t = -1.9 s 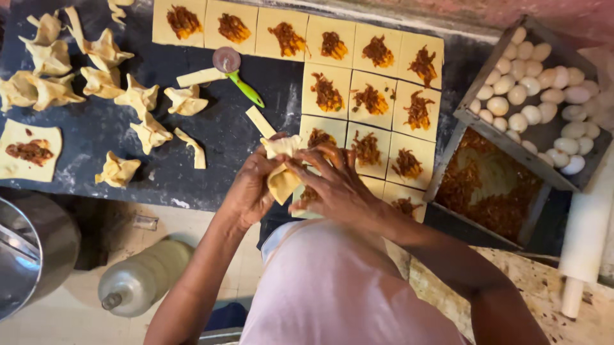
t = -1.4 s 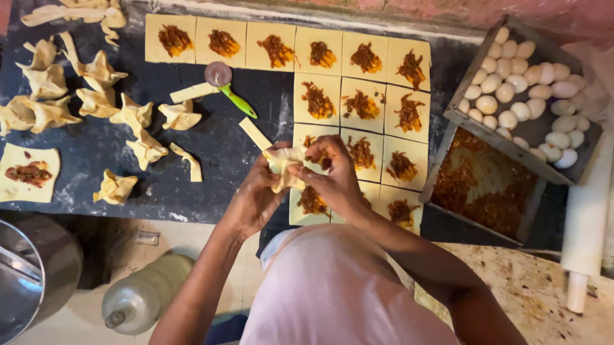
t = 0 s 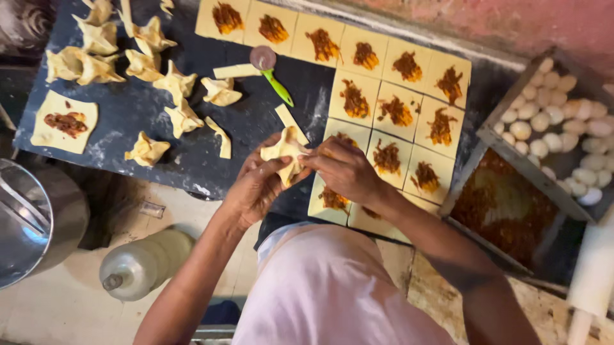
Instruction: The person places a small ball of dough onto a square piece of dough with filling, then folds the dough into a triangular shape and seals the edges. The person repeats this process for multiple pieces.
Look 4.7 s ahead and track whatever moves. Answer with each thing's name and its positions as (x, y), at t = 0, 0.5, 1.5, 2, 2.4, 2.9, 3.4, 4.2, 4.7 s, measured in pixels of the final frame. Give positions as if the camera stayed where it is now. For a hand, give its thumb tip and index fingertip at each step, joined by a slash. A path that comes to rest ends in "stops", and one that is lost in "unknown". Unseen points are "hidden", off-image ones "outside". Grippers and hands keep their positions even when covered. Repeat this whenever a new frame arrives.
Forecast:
folded dough pastry: (286, 153) (247, 131) (195, 132) (136, 112) (150, 113) stops
dough square with filling: (65, 123) (65, 123) (65, 123) (65, 123) (65, 123) (44, 123) (146, 116) (241, 109) (292, 145)
left hand: (285, 159)/(283, 138) (241, 146)/(234, 119) (139, 131)/(157, 115) (26, 156)/(27, 152) (32, 151)/(9, 146) (24, 133)/(18, 131) (63, 144)/(120, 96) (230, 132)/(249, 117) (267, 140)/(284, 133)
right hand: (319, 164)/(303, 154) (262, 152)/(252, 145) (177, 143)/(181, 120) (118, 119)/(117, 87) (85, 104)/(76, 90) (51, 114)/(53, 104) (175, 104)/(174, 92) (594, 172)/(612, 174) (564, 179)/(580, 171)

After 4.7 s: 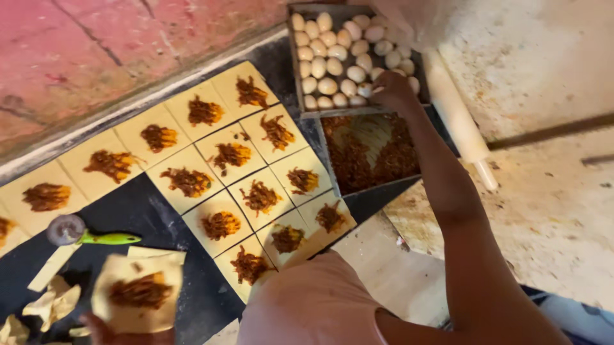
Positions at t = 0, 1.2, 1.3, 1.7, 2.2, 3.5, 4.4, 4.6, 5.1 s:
dough square with filling: (138, 292) outside outside outside outside outside outside outside outside
left hand: (90, 335)/(119, 293) outside outside outside outside outside outside outside outside
right hand: (370, 94)/(374, 79) outside outside outside outside outside outside outside outside

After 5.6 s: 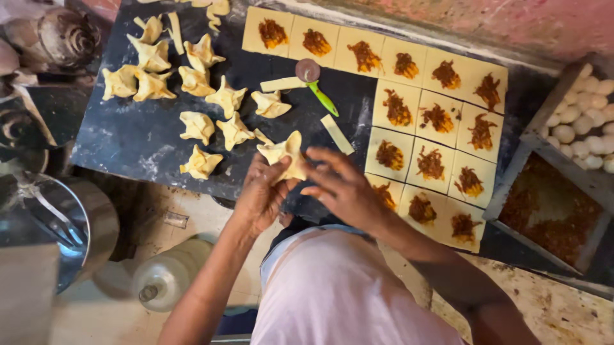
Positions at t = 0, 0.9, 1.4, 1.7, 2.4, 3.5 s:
dough square with filling: (285, 156) (363, 151) (382, 151) (375, 150) (297, 168) (227, 149)
left hand: (287, 157)/(283, 143) (370, 162)/(356, 140) (384, 158)/(375, 139) (378, 157)/(369, 135) (300, 168)/(303, 150) (226, 154)/(219, 139)
right hand: (305, 193)/(298, 163) (383, 168)/(381, 160) (398, 179)/(398, 165) (404, 181)/(392, 164) (322, 161)/(311, 130) (243, 173)/(234, 150)

